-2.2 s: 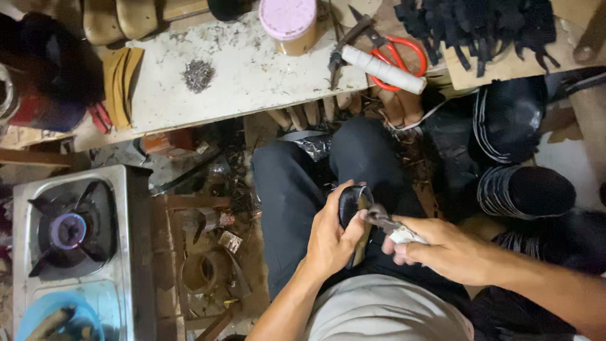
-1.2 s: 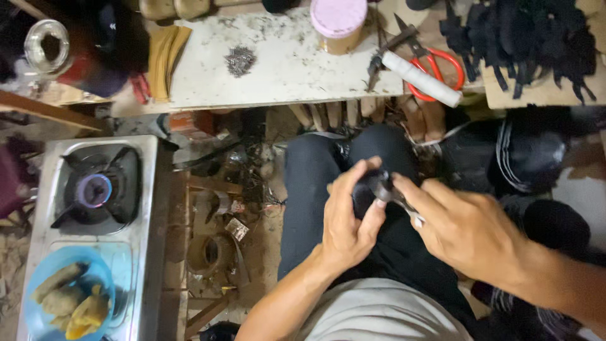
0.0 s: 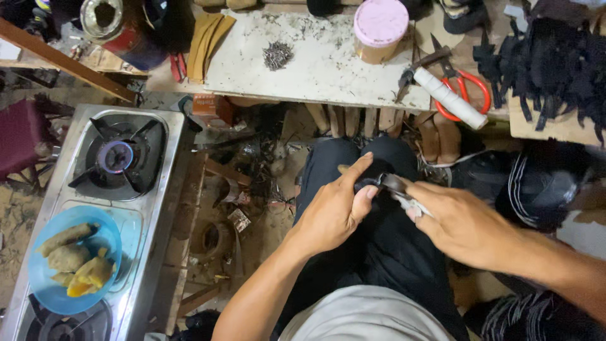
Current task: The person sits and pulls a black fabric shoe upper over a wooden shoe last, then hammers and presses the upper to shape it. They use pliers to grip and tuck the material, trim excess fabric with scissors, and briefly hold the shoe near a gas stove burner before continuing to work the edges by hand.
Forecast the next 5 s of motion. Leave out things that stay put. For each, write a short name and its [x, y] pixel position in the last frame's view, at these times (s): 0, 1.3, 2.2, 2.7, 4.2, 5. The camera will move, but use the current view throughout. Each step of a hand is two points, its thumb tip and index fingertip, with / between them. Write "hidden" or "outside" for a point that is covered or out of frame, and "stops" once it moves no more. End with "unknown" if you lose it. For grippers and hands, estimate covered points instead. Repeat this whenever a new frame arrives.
wooden shoe last with black fabric upper: [362, 184] [365, 186] [378, 198] [377, 189] [369, 201] [367, 207]
lasting pliers with white-wrapped handles: [405, 199] [390, 202] [413, 218] [399, 215] [381, 247] [374, 257]
left hand: [372, 191]/[366, 156] [358, 186]/[363, 161] [382, 216]/[378, 179] [368, 199]/[371, 170] [358, 227]/[363, 200] [351, 235]/[357, 209]
right hand: [417, 218]/[396, 185] [397, 210]/[386, 175] [423, 240]/[396, 203] [401, 223]/[387, 188] [382, 256]/[377, 233] [374, 267]/[373, 258]

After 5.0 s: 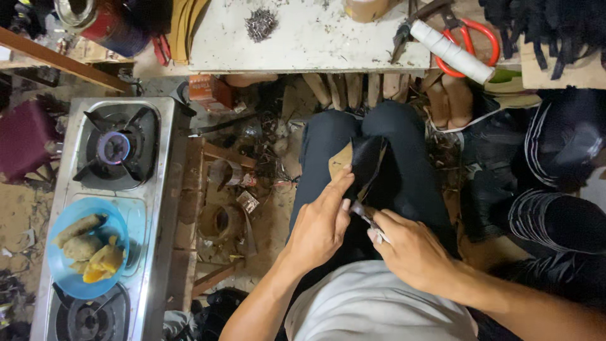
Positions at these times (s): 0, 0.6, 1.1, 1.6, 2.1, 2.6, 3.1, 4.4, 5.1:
wooden shoe last with black fabric upper: [360, 172] [362, 169] [364, 163] [360, 163] [347, 161] [336, 162] [371, 177] [373, 166] [371, 164]
lasting pliers with white-wrapped handles: [373, 224] [378, 222] [369, 217] [372, 216] [400, 193] [365, 213] [386, 242] stops
hammer with white-wrapped handle: [438, 45] [438, 45] [438, 45] [438, 45] [438, 45] [438, 45] [431, 24] [402, 138] [470, 90]
left hand: [344, 203]/[349, 175] [346, 207]/[352, 182] [346, 193]/[349, 175] [346, 196]/[343, 183] [330, 175]/[331, 164] [310, 164]/[315, 155] [367, 122]/[360, 125] [356, 97]/[383, 117] [352, 97]/[383, 117]
right hand: [373, 235]/[373, 225] [380, 231]/[384, 235] [375, 219]/[379, 219] [377, 223]/[374, 220] [372, 198]/[368, 183] [354, 215]/[365, 211] [435, 51]/[444, 18] [403, 159]/[410, 147] [428, 116]/[432, 95]

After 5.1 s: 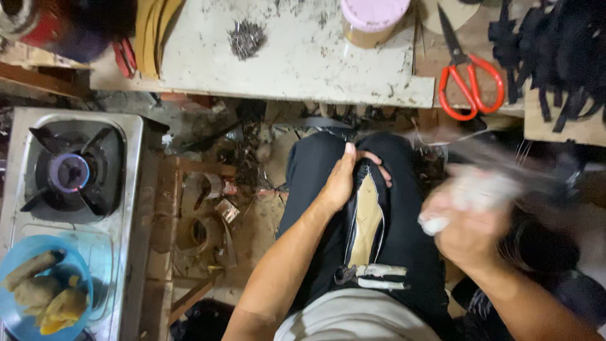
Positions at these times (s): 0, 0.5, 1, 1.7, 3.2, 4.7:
wooden shoe last with black fabric upper: [365, 216] [367, 215] [367, 216] [366, 217] [360, 257] [371, 224]
hammer with white-wrapped handle: [483, 185] [411, 179] [504, 208] [475, 196] [436, 246] [442, 108]
left hand: [347, 143]/[379, 165] [345, 143]/[383, 162] [346, 144]/[383, 160] [347, 145]/[383, 162] [354, 229]/[365, 216] [305, 151]/[340, 146]
right hand: [436, 203]/[439, 175] [408, 203]/[412, 181] [458, 209]/[459, 181] [434, 207]/[440, 182] [426, 266]/[428, 254] [427, 280]/[405, 250]

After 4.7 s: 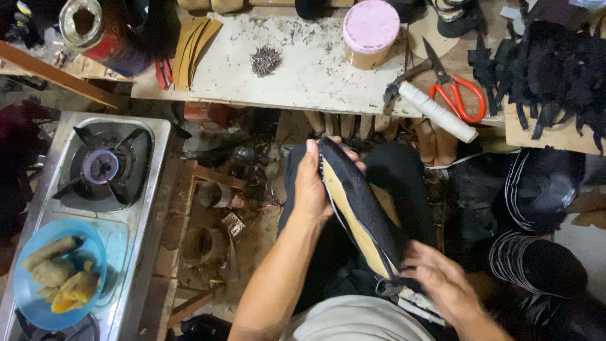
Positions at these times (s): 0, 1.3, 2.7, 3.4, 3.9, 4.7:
wooden shoe last with black fabric upper: [365, 210] [372, 248] [368, 248] [356, 230] [368, 259] [381, 262]
lasting pliers with white-wrapped handles: [411, 299] [411, 299] [411, 299] [420, 295] [407, 293] [435, 281]
left hand: [308, 143]/[338, 141] [374, 266]/[371, 200] [367, 236]/[375, 198] [354, 198]/[353, 173] [368, 212]/[378, 225] [389, 243]/[398, 215]
right hand: [419, 270]/[400, 247] [375, 248]/[379, 196] [374, 233]/[378, 202] [421, 304]/[420, 277] [416, 310]/[388, 283] [424, 286]/[424, 295]

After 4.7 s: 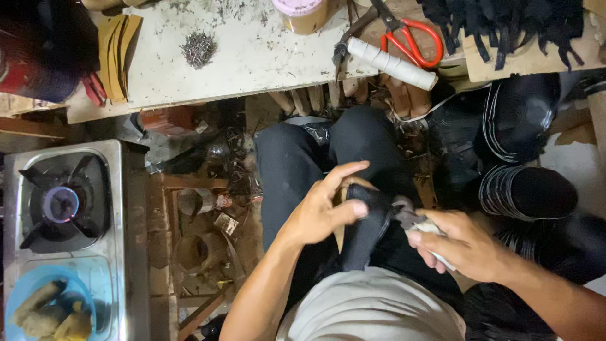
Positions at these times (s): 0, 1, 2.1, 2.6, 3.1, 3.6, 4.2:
wooden shoe last with black fabric upper: [363, 224] [366, 176] [335, 152] [343, 142] [344, 142] [341, 147] [332, 152]
lasting pliers with white-wrapped handles: [421, 229] [418, 186] [338, 193] [354, 176] [364, 154] [363, 159] [359, 158]
left hand: [366, 203]/[371, 172] [355, 215]/[337, 174] [316, 182]/[323, 162] [323, 175]/[335, 146] [338, 161]/[342, 135] [333, 160]/[337, 127] [305, 172]/[308, 153]
right hand: [413, 236]/[416, 244] [419, 191]/[404, 183] [351, 201]/[342, 178] [366, 189]/[357, 167] [379, 172]/[380, 150] [371, 166]/[380, 166] [363, 169]/[375, 170]

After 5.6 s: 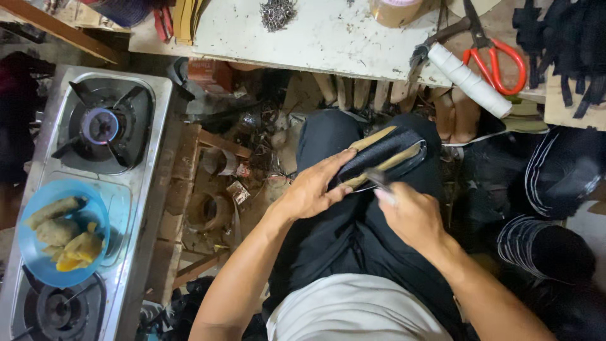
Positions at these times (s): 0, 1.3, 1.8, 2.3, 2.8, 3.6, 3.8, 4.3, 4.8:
wooden shoe last with black fabric upper: [377, 161] [389, 150] [374, 153] [381, 154] [389, 153] [394, 150] [393, 149] [377, 145] [379, 142]
lasting pliers with white-wrapped handles: [383, 189] [392, 233] [371, 200] [373, 195] [390, 205] [429, 180] [417, 170] [414, 157] [378, 174]
left hand: [345, 190]/[350, 149] [362, 166]/[353, 126] [338, 191]/[353, 162] [344, 189]/[359, 159] [359, 178]/[373, 146] [364, 166]/[376, 132] [364, 163]/[376, 131] [326, 162]/[330, 138] [332, 161]/[333, 136]
right hand: [382, 197]/[394, 199] [386, 235]/[378, 226] [376, 214]/[373, 187] [377, 212]/[382, 189] [388, 207]/[382, 200] [409, 176]/[414, 180] [412, 177]/[417, 182] [406, 163]/[412, 170] [374, 182]/[378, 185]

